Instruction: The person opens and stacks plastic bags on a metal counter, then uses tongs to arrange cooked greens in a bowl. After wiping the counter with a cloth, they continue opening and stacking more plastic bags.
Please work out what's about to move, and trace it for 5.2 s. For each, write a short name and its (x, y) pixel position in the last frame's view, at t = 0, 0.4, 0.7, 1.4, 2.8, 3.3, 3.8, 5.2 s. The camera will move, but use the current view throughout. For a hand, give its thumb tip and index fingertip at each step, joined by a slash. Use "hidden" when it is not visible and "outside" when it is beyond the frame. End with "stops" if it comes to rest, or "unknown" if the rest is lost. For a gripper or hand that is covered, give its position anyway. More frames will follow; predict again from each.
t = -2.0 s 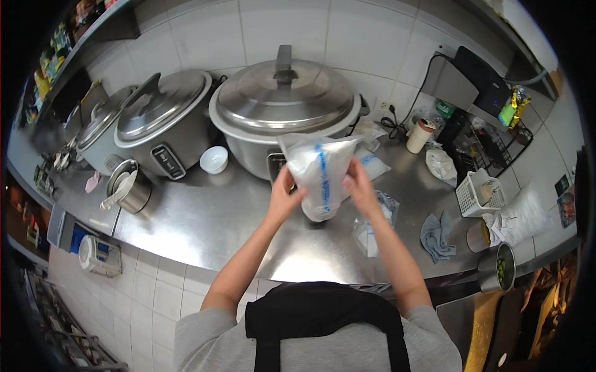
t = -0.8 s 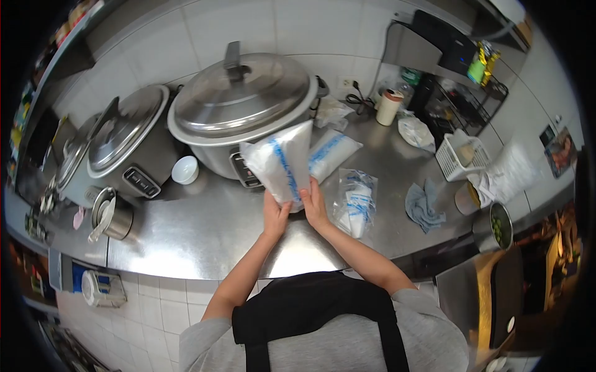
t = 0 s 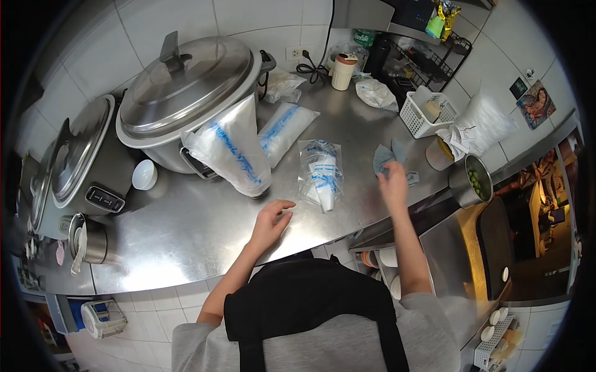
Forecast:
clear plastic bag with blue print: hidden hidden (322, 185) (345, 167) (259, 229) (259, 228) (268, 192) (224, 136)
clear pack of plastic bags: (320, 174) (324, 171) (317, 167) (308, 151) (298, 155) stops
left hand: (289, 211)/(291, 202) (311, 202)/(313, 188) (322, 205)/(316, 177) (307, 190)/(306, 173) (246, 204)/(248, 197) (249, 205)/(245, 205) (222, 188)/(224, 193) (212, 142)/(205, 129)
right hand: (381, 175)/(384, 169) (326, 192)/(330, 186) (330, 183)/(336, 183) (380, 136)/(377, 142) (258, 202)/(265, 199) (267, 210)/(269, 195) (288, 131)/(288, 132) (241, 124)/(233, 111)

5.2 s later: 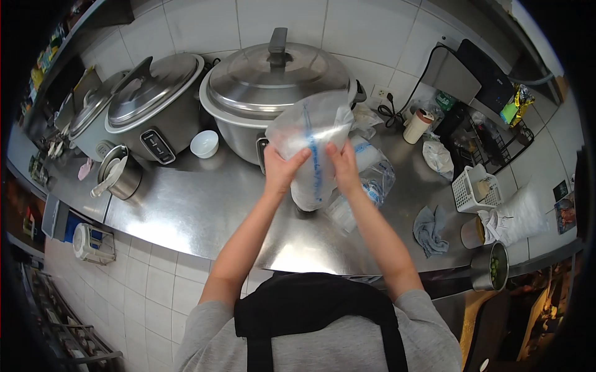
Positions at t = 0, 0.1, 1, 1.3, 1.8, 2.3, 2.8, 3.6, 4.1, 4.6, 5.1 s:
clear plastic bag with blue print: (313, 147) (313, 150) (310, 161) stops
clear plastic bag with blue print: hidden hidden hidden (357, 210) (397, 212) (347, 248) (257, 224) (275, 221) (291, 243) (305, 239) (316, 234)
left hand: (302, 148)/(296, 133) (311, 156)/(302, 144) (308, 230)/(311, 223) (342, 235)/(346, 225) (353, 240)/(359, 208) (355, 228)/(355, 214) (241, 199)/(246, 203) (223, 209)/(217, 197) (281, 219)/(280, 214) (292, 221)/(295, 208) (298, 231)/(292, 227)
right hand: (334, 144)/(325, 128) (328, 154)/(326, 139) (354, 226)/(362, 220) (370, 214)/(373, 215) (425, 213)/(424, 206) (361, 218)/(359, 216) (424, 225)/(429, 225) (282, 219)/(285, 222) (305, 222)/(306, 219) (311, 222)/(324, 214) (327, 204)/(330, 196)

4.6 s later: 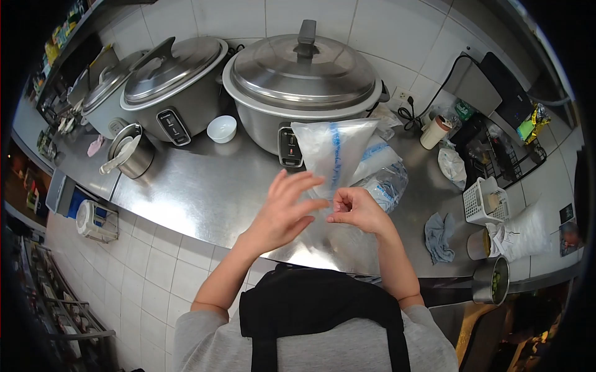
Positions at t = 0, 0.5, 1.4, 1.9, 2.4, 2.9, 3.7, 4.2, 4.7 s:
clear plastic bag with blue print: (319, 233) (334, 229) (328, 160) (338, 155) (336, 151) (339, 160) (341, 152) stops
left hand: (312, 213)/(316, 200) (317, 224)/(311, 220) (305, 125)/(313, 129) (308, 170)/(307, 172) (333, 179)/(323, 153) (333, 155)/(320, 126) (303, 223)/(305, 211) (370, 245)/(385, 225) (380, 232)/(387, 217)
right hand: (329, 217)/(342, 209) (349, 199)/(353, 192) (361, 124)/(357, 122) (351, 156)/(347, 153) (337, 175)/(339, 152) (344, 156)/(349, 128) (368, 224)/(371, 223) (384, 210)/(383, 208) (390, 213)/(390, 213)

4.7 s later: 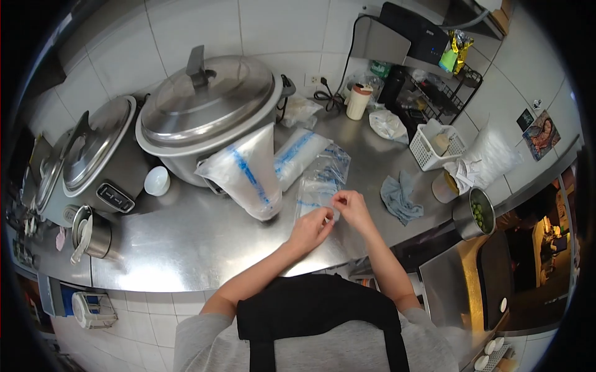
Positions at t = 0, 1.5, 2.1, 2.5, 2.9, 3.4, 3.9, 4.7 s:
clear plastic bag with blue print: (317, 202) (261, 219) (256, 230) (245, 216) (204, 212) (217, 240) (268, 260) (285, 268)
left hand: (331, 221)/(331, 204) (260, 212)/(268, 211) (250, 229)/(235, 192) (209, 200)/(214, 205) (156, 215)/(167, 220) (165, 239)/(171, 245) (261, 245)/(268, 227) (276, 238)/(276, 241)
right hand: (334, 198)/(335, 199) (287, 231)/(281, 218) (250, 197)/(251, 193) (283, 214)/(280, 207) (258, 195)/(255, 192) (256, 212)/(251, 212) (273, 233)/(276, 229) (298, 226)/(297, 219)

